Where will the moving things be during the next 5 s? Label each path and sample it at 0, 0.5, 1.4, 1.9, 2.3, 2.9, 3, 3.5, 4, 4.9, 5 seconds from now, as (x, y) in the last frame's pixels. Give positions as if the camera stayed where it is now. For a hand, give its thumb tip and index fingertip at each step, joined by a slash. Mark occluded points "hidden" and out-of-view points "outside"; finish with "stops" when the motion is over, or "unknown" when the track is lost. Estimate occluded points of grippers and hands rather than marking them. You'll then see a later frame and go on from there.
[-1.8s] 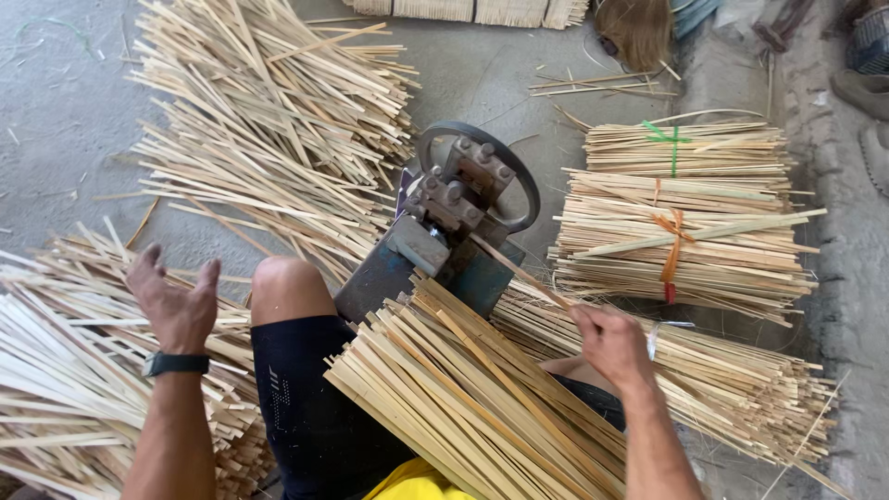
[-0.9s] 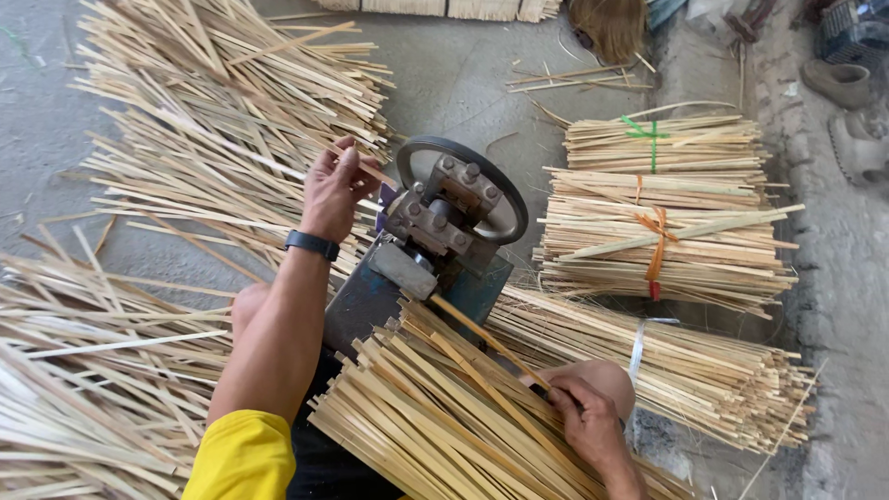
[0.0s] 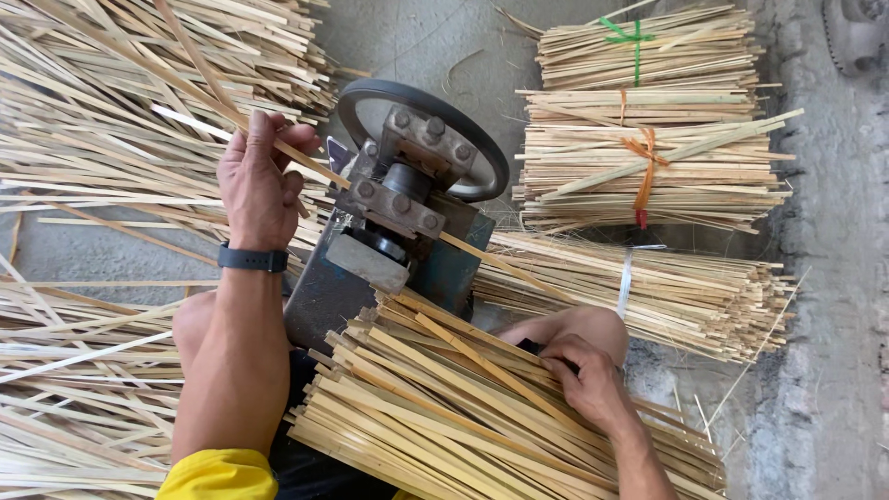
bunch of bamboo strips: (208, 86) (138, 106) (182, 93) (185, 105) (216, 102) (163, 106) (169, 103) (199, 104) (212, 107) (194, 102) (205, 98)
thin bamboo strip: hidden (621, 325) (210, 115) hidden hidden hidden hidden hidden hidden hidden hidden
thin bamboo strip: hidden hidden (581, 340) (466, 251) (237, 112) hidden hidden hidden hidden hidden hidden
thin bamboo strip: hidden hidden hidden hidden hidden (622, 321) (630, 325) (617, 320) (295, 148) hidden hidden
thin bamboo strip: hidden hidden hidden hidden hidden hidden hidden hidden (554, 356) (301, 161) (274, 139)
left hand: (254, 114)/(277, 123) (163, 115)/(206, 112) (214, 116)/(251, 127) (225, 110)/(243, 130) (240, 111)/(267, 125) (196, 120)/(235, 130) (212, 118)/(245, 128) (257, 120)/(264, 130) (247, 117)/(269, 127) (241, 117)/(263, 136) (246, 118)/(273, 130)
right hand: (545, 366)/(541, 359) (591, 309)/(587, 303) (559, 340)/(558, 333) (508, 328)/(513, 318) (535, 356)/(531, 349) (583, 313)/(586, 305) (587, 314)/(590, 306) (551, 304)/(553, 298) (547, 355)/(542, 348) (531, 355)/(531, 347) (541, 354)/(537, 347)

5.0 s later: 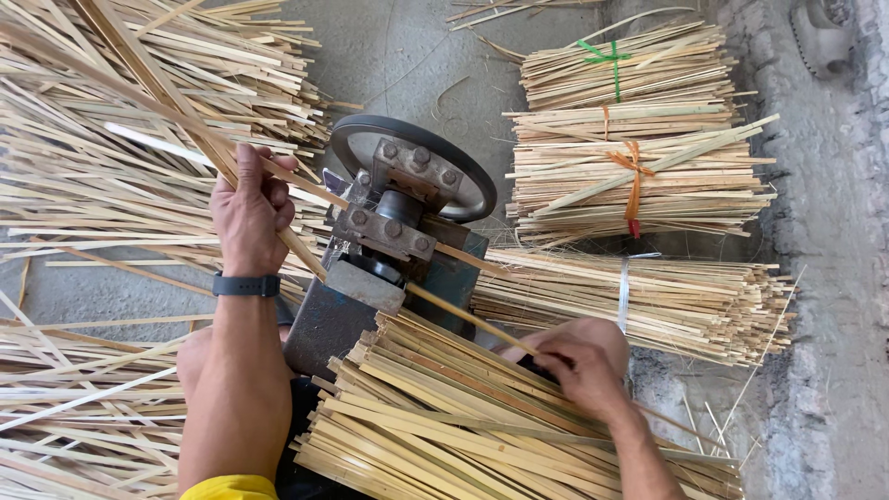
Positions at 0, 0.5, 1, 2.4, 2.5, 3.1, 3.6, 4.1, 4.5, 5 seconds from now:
bunch of bamboo strips: (197, 132) (135, 162) (209, 138) (208, 133) (210, 134) (132, 151) (191, 131) (135, 150) (161, 137) (197, 130)
thin bamboo strip: (556, 364) (584, 320) (261, 175) hidden hidden hidden hidden hidden hidden hidden
thin bamboo strip: hidden hidden hidden (338, 212) (275, 181) hidden hidden hidden hidden hidden
thin bamboo strip: hidden hidden hidden hidden (549, 378) (597, 315) (262, 160) hidden hidden hidden
thin bamboo strip: hidden hidden hidden hidden hidden hidden hidden (617, 327) (294, 190) (209, 141)
left hand: (237, 148)/(263, 158) (151, 158)/(195, 168) (241, 144)/(259, 159) (247, 150)/(260, 165) (250, 149)/(264, 165) (165, 150)/(200, 166) (243, 147)/(254, 158) (168, 158)/(200, 167) (209, 146)/(229, 156) (229, 147)/(254, 152)
right hand: (538, 359)/(533, 353) (535, 315)/(533, 303) (533, 370)/(528, 364) (535, 378)/(532, 368) (543, 378)/(538, 374) (552, 321)/(550, 309) (539, 380)/(537, 380) (564, 318)/(559, 309) (527, 382)/(525, 369) (540, 384)/(539, 379)

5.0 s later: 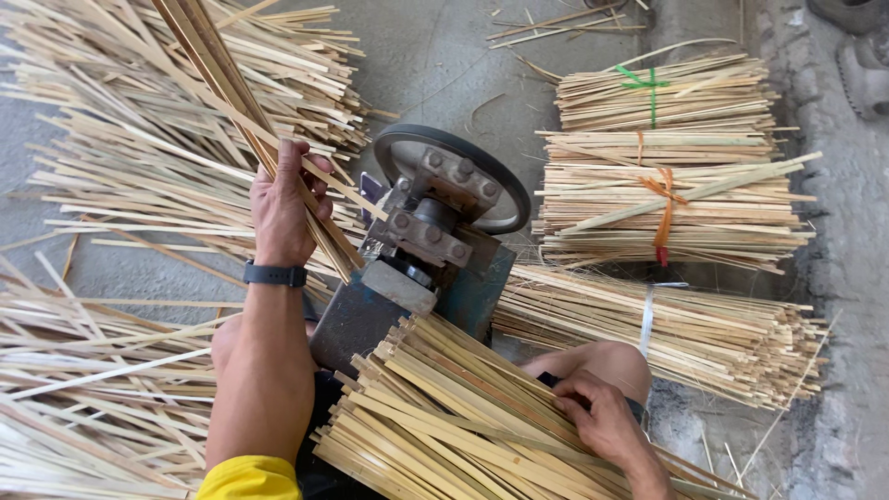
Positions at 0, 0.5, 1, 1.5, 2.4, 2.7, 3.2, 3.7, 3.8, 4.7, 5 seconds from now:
bunch of bamboo strips: (254, 125) (193, 133) (256, 135) (263, 135) (257, 135) (263, 133) (240, 131) (213, 137) (217, 135) (259, 124) (237, 123)
thin bamboo strip: hidden (656, 373) (611, 341) (299, 169) hidden hidden hidden hidden hidden hidden hidden
thin bamboo strip: hidden (552, 377) (552, 377) (556, 382) (510, 285) (348, 196) (230, 134) hidden hidden hidden hidden
thin bamboo strip: hidden hidden (401, 307) (401, 307) (401, 307) (466, 320) (635, 378) (667, 392) (669, 377) (357, 184) (269, 147)
greenish bamboo strip: (556, 450) (556, 450) (556, 450) (556, 450) (556, 450) (556, 450) (556, 450) (556, 450) (556, 450) (599, 408) (643, 381)
left hand: (282, 143)/(303, 149) (230, 139)/(256, 148) (306, 153)/(303, 150) (302, 147)/(305, 153) (294, 142)/(300, 155) (306, 145)/(311, 150) (281, 143)/(287, 153) (251, 146)/(268, 159) (261, 145)/(274, 157) (303, 140)/(301, 150) (274, 138)/(287, 149)
right hand: (558, 400)/(557, 396) (622, 359)/(622, 353) (560, 327)/(560, 314) (549, 384)/(548, 376) (514, 338)/(512, 324) (501, 343)/(494, 329) (855, 448)/(830, 452) outside outside (569, 413)/(570, 403) (649, 389)/(646, 390)

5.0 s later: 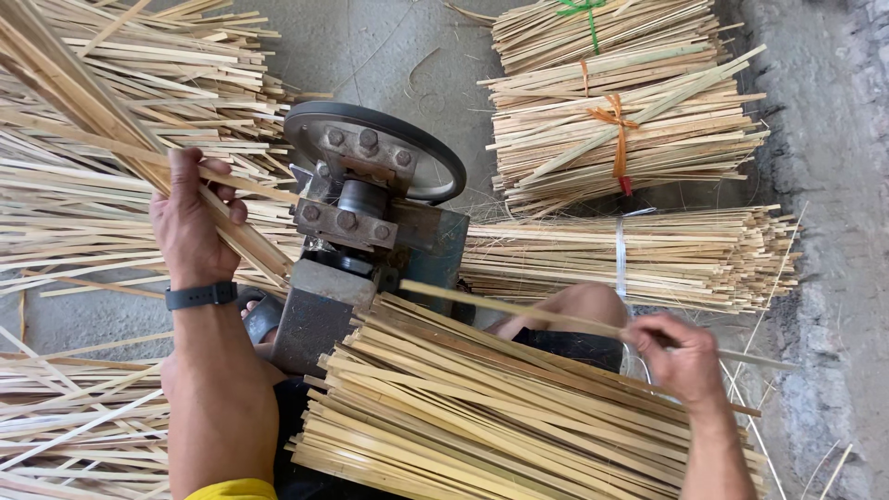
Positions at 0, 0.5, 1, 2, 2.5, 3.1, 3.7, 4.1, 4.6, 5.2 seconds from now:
bunch of bamboo strips: (128, 142) (126, 153) (131, 116) (116, 146) (144, 141) (106, 148) (135, 130) (127, 136) (100, 164) (137, 138)
greenish bamboo strip: (604, 329) (619, 297) (261, 197) hidden hidden hidden hidden hidden hidden hidden
thin bamboo strip: hidden hidden hidden (442, 250) (177, 148) hidden hidden hidden hidden hidden
thin bamboo strip: hidden hidden hidden (510, 336) (575, 314) (487, 261) (143, 148) (121, 143) hidden hidden
thin bamboo strip: hidden hidden hidden hidden hidden hidden (576, 369) (576, 366) (633, 317) (553, 272)
left hand: (174, 150)/(196, 159) (168, 153)/(187, 161) (202, 145)/(213, 153) (195, 158)/(196, 160) (206, 150)/(232, 166) (172, 155)/(187, 165) (206, 151)/(220, 166) (194, 152)/(208, 168) (134, 153)/(165, 168) (219, 157)/(213, 154)
right hand: (624, 332)/(622, 334) (574, 294)/(574, 293) (526, 356)/(524, 351) (499, 306)/(497, 293) (566, 320)/(561, 311) (496, 328)/(492, 320) (515, 347)/(509, 345) (528, 361)/(529, 347) (578, 297)/(574, 292) (495, 292)/(491, 274)

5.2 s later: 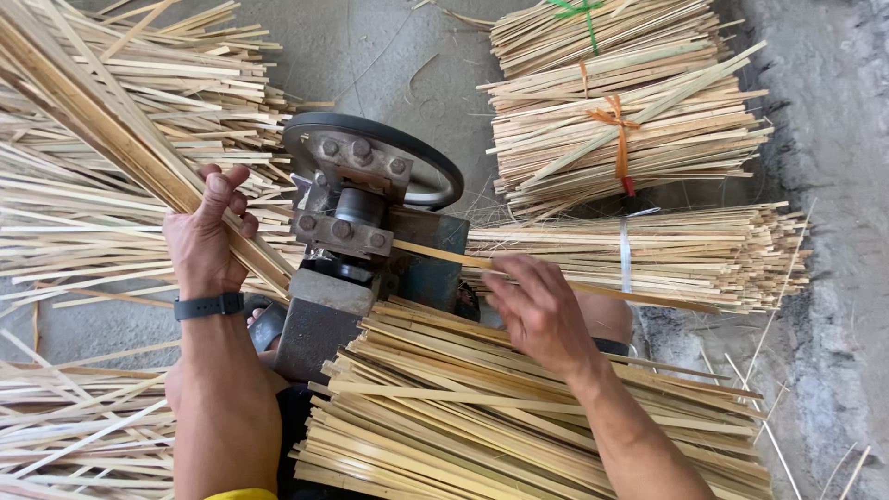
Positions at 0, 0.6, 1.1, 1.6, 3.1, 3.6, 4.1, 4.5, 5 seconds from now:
bunch of bamboo strips: (139, 156) (144, 159) (100, 161) (123, 158) (113, 172) (140, 164) (88, 188) (113, 163) (125, 157)
thin bamboo strip: (549, 278) (172, 182) hidden hidden hidden hidden hidden hidden hidden
thin bamboo strip: hidden (618, 319) (432, 255) (153, 171) hidden hidden hidden hidden hidden
thin bamboo strip: hidden hidden (545, 348) (628, 327) hidden hidden hidden hidden hidden
thin bamboo strip: hidden hidden hidden hidden (572, 284) (237, 195) hidden hidden hidden
thin bamboo strip: hidden hidden hidden hidden hidden hidden (611, 322) (553, 285) (186, 182)
left hand: (218, 172)/(213, 169) (203, 168)/(212, 177) (163, 171)/(184, 181) (183, 167)/(195, 176) (163, 171)/(165, 173) (199, 168)/(193, 161) (119, 176)/(145, 182) (191, 179)/(181, 171) (195, 172)/(198, 169)
right hand: (492, 299)/(488, 281) (562, 310)/(559, 300) (500, 321)/(497, 311) (557, 299)/(552, 295) (514, 303)/(504, 294) (523, 348)/(519, 337) (582, 324)/(574, 321) (512, 309)/(507, 299) (567, 324)/(558, 323)

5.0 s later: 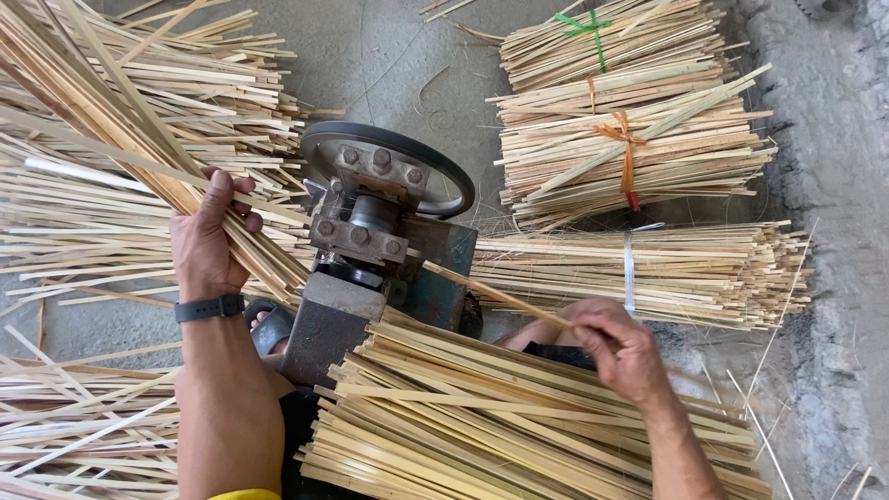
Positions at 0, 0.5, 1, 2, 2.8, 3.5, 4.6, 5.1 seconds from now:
bunch of bamboo strips: (153, 160) (109, 184) (151, 168) (146, 162) (107, 186) (153, 157) (147, 166) (109, 177)
thin bamboo strip: (590, 335) (570, 297) (225, 186) hidden hidden hidden hidden hidden
thin bamboo strip: hidden hidden hidden hidden (628, 321) (203, 184) hidden hidden
thin bamboo strip: hidden hidden hidden hidden hidden (583, 354) (198, 184) hidden
thin bamboo strip: hidden hidden hidden hidden hidden hidden (622, 332) (446, 262)
left hand: (218, 175)/(220, 172) (167, 178)/(184, 192) (219, 179)/(220, 176) (226, 189)/(213, 181) (147, 181)/(167, 189) (233, 185)/(223, 176) (216, 180)/(234, 187) (186, 183)/(191, 181)
right hand: (576, 332)/(566, 331) (520, 306)/(513, 294) (545, 356)/(541, 345) (514, 337)/(510, 321) (539, 305)/(538, 294) (555, 346)/(547, 340) (567, 323)/(565, 311) (500, 350)/(499, 337)

